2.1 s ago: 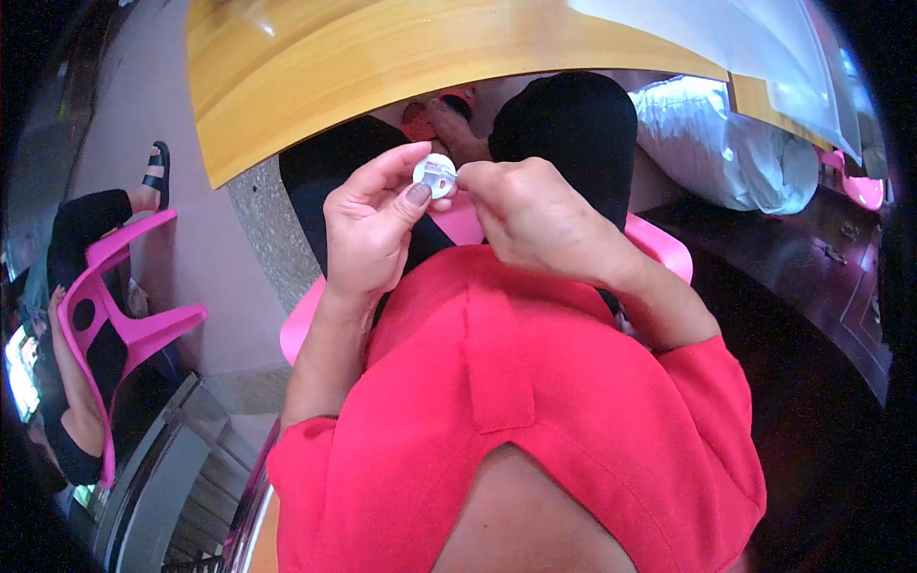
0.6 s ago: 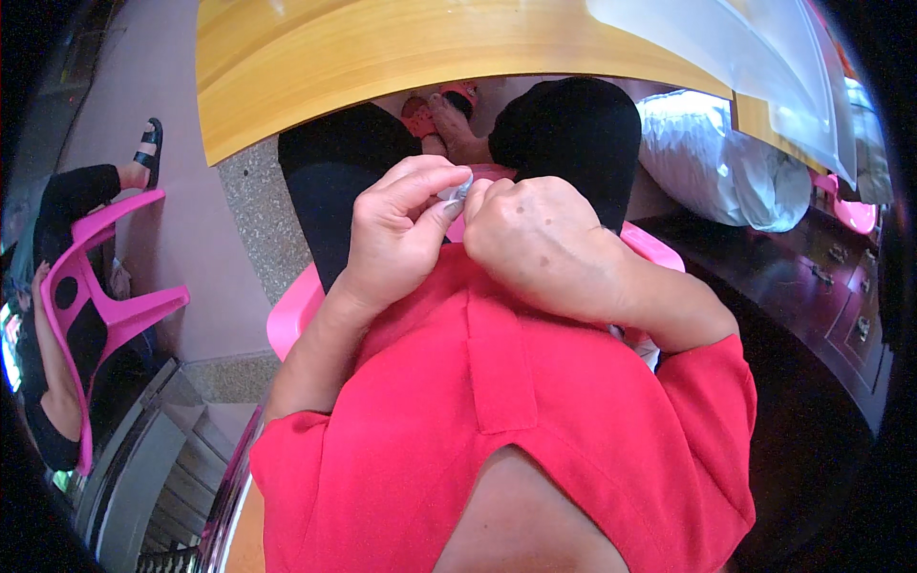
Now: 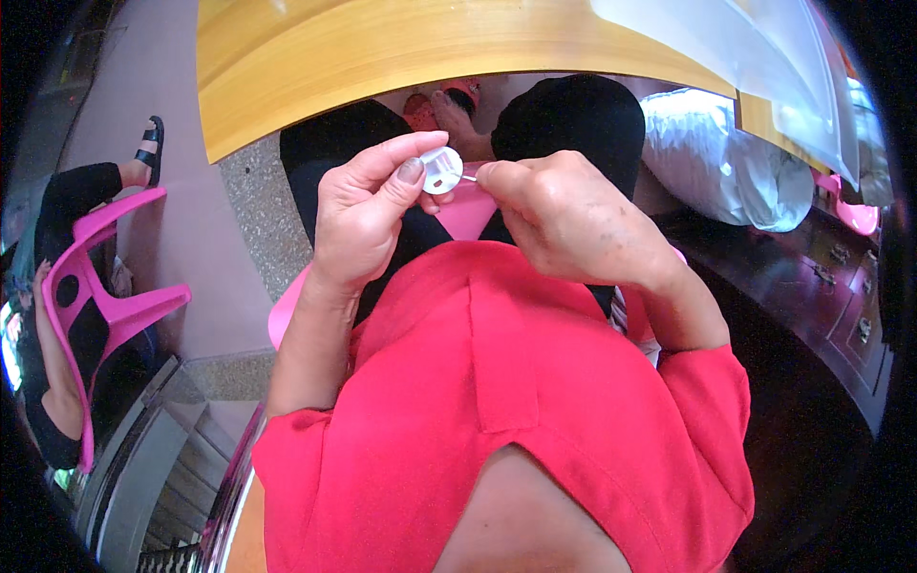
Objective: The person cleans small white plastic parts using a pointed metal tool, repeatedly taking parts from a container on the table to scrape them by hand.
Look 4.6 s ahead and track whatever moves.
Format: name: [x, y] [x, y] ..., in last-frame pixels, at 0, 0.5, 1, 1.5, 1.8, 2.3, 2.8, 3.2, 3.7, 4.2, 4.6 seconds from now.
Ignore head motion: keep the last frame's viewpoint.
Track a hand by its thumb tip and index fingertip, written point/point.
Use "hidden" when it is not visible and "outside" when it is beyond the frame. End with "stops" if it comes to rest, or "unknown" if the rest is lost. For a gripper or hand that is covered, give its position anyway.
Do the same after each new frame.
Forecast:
pointed metal tool: [466, 178] [465, 198] [477, 170] [488, 145] [483, 148] [485, 156] [539, 96] [503, 129] [459, 164] stops
small round white plastic part: [440, 170] [454, 199] [454, 193] outside hidden hidden hidden hidden hidden hidden hidden
small round white plastic part: hidden hidden hidden outside outside outside [508, 124] [486, 162] [437, 148] stops
left hand: [420, 167]/[443, 139] [449, 193]/[473, 173] [448, 183]/[468, 171] unknown
right hand: [520, 206]/[506, 193] [511, 233]/[505, 222] [497, 232]/[498, 220] [524, 185]/[522, 164] [525, 190]/[522, 172] [526, 197]/[523, 178] [537, 130]/[522, 132] [509, 157]/[496, 154] [505, 188]/[467, 157] [505, 186]/[469, 150] [496, 184]/[463, 172]

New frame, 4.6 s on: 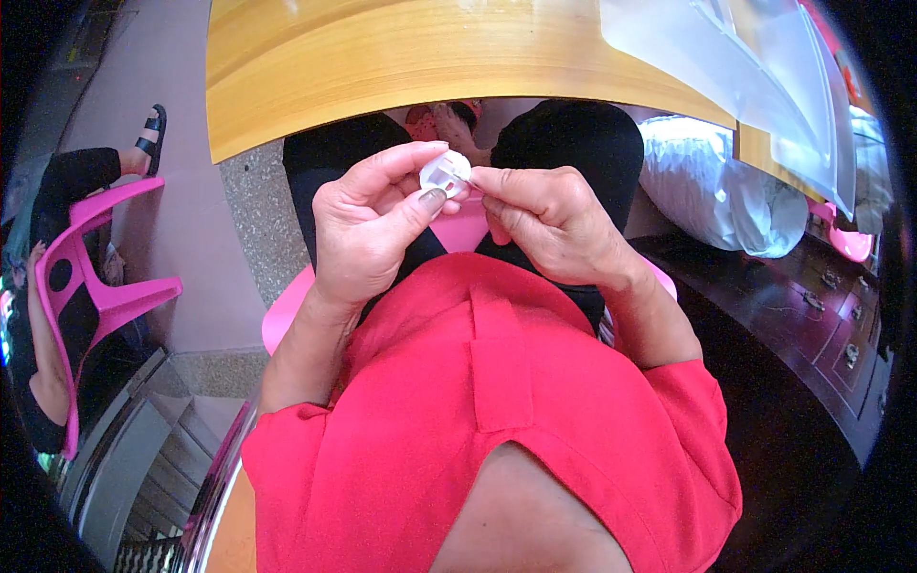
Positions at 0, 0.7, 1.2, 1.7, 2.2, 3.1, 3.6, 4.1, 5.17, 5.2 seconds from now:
pointed metal tool: [464, 180] [472, 171] [471, 172] [478, 193] [483, 186] [488, 199] [475, 183] [468, 186] hidden hidden
small round white plastic part: [448, 172] [451, 167] [456, 172] [465, 194] [469, 186] [476, 201] [453, 172] [454, 176] [473, 198] [473, 195]
right hand: [496, 209]/[466, 196] [507, 202]/[482, 168] [510, 208]/[484, 169] [517, 229]/[505, 204] [527, 223]/[517, 202] [525, 229]/[515, 211] [486, 203]/[472, 209] [486, 209]/[471, 205] [506, 237]/[508, 219] [507, 237]/[509, 219]

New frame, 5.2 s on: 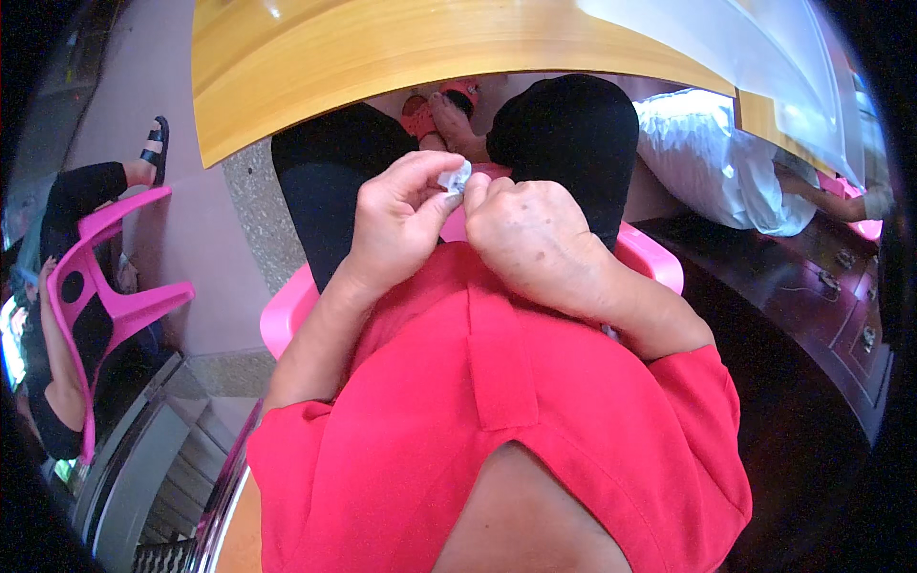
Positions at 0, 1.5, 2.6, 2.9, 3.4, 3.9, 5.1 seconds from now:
pointed metal tool: hidden [461, 183] [474, 133] [465, 143] [466, 137] [524, 71] [443, 163]
small round white plastic part: [454, 178] [454, 171] [349, 56] hidden hidden hidden hidden
small round white plastic part: hidden hidden hidden outside outside [491, 17] [411, 153]
left hand: [458, 194]/[459, 163] [441, 170]/[455, 147] [319, 68]/[315, 32] unknown
right hand: [493, 218]/[494, 199] [492, 209]/[497, 193] [505, 161]/[486, 150] [495, 174]/[487, 171] [487, 174]/[495, 167] [530, 104]/[530, 97] [479, 190]/[463, 165]

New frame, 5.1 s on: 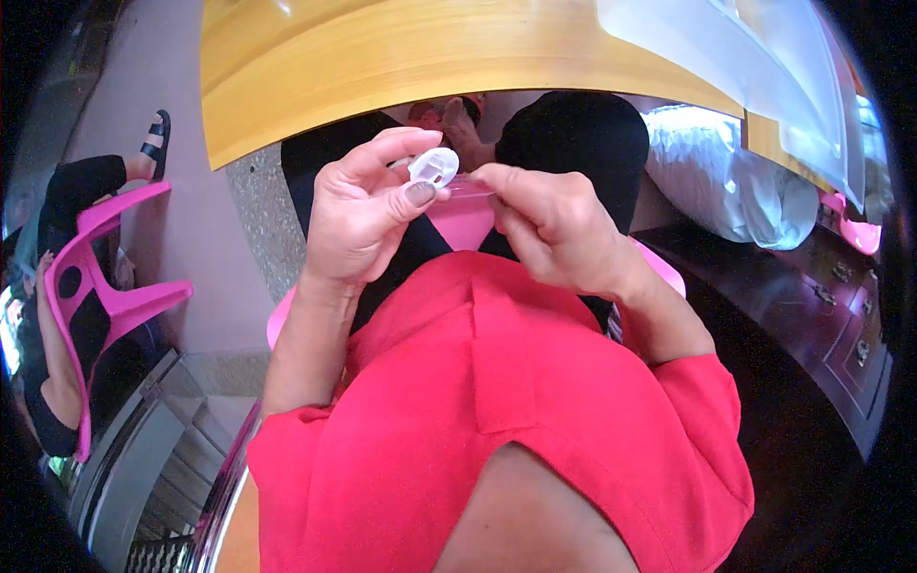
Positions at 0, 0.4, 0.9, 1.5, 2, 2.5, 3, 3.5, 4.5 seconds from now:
small round white plastic part: [434, 168] [443, 174] [446, 175] [445, 173] [450, 167] [454, 162] [456, 164] [464, 186] [469, 180]
left hand: [433, 198]/[434, 136] [444, 201]/[446, 146] stops
right hand: [500, 208]/[486, 182] [488, 214]/[476, 187] [505, 209]/[472, 172] [504, 210]/[470, 172] [489, 198]/[460, 177] [503, 194]/[476, 163] [513, 201]/[486, 157] [499, 221]/[493, 207] [521, 221]/[508, 197]

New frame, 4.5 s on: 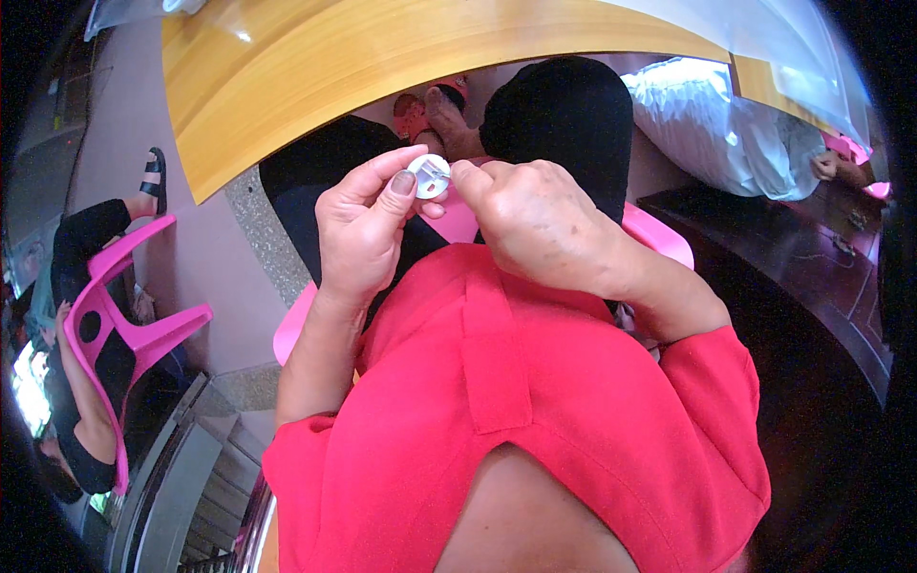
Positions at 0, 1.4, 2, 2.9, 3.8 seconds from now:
pointed metal tool: [444, 176] [426, 172] [433, 178] [443, 186] hidden
small round white plastic part: [428, 176] [406, 167] [435, 181] [425, 184] [448, 216]
left hand: [409, 175]/[424, 150] [400, 179]/[397, 143] [434, 197]/[434, 172] [406, 178]/[427, 158] [446, 201]/[458, 200]
right hand: [493, 209]/[475, 186] [455, 196]/[441, 195] [483, 219]/[478, 195] [488, 207]/[484, 199] [491, 239]/[489, 226]

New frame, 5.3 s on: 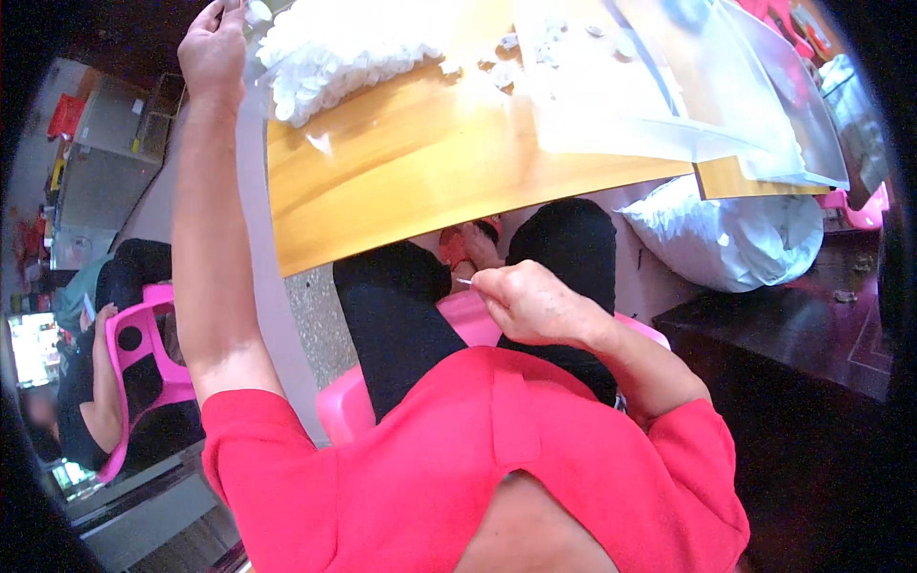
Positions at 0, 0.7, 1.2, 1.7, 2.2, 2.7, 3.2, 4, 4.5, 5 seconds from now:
pointed metal tool: [466, 281] [479, 250] [500, 231] [477, 258] [463, 282] [466, 283] [460, 278] [467, 274] [468, 280] [474, 286]
small round white plastic part: [450, 66] [465, 72] [487, 248] [461, 273] [442, 270] [446, 271] [444, 272] [451, 271] [455, 277] [462, 282]
left hand: [229, 5]/[225, 3] [468, 79]/[456, 73] [485, 269]/[482, 245] [455, 284]/[455, 257] [441, 281]/[441, 254] [443, 281]/[445, 257] [440, 282]/[442, 257] [444, 279]/[448, 257] [449, 286]/[454, 269] [450, 286]/[461, 269]
right hand: [490, 299]/[490, 298] [501, 272]/[501, 272] [500, 254]/[489, 255] [485, 278]/[477, 270] [480, 301]/[464, 269] [489, 296]/[465, 267] [479, 293]/[463, 284] [496, 296]/[472, 265] [497, 304]/[473, 281] [505, 307]/[485, 296]

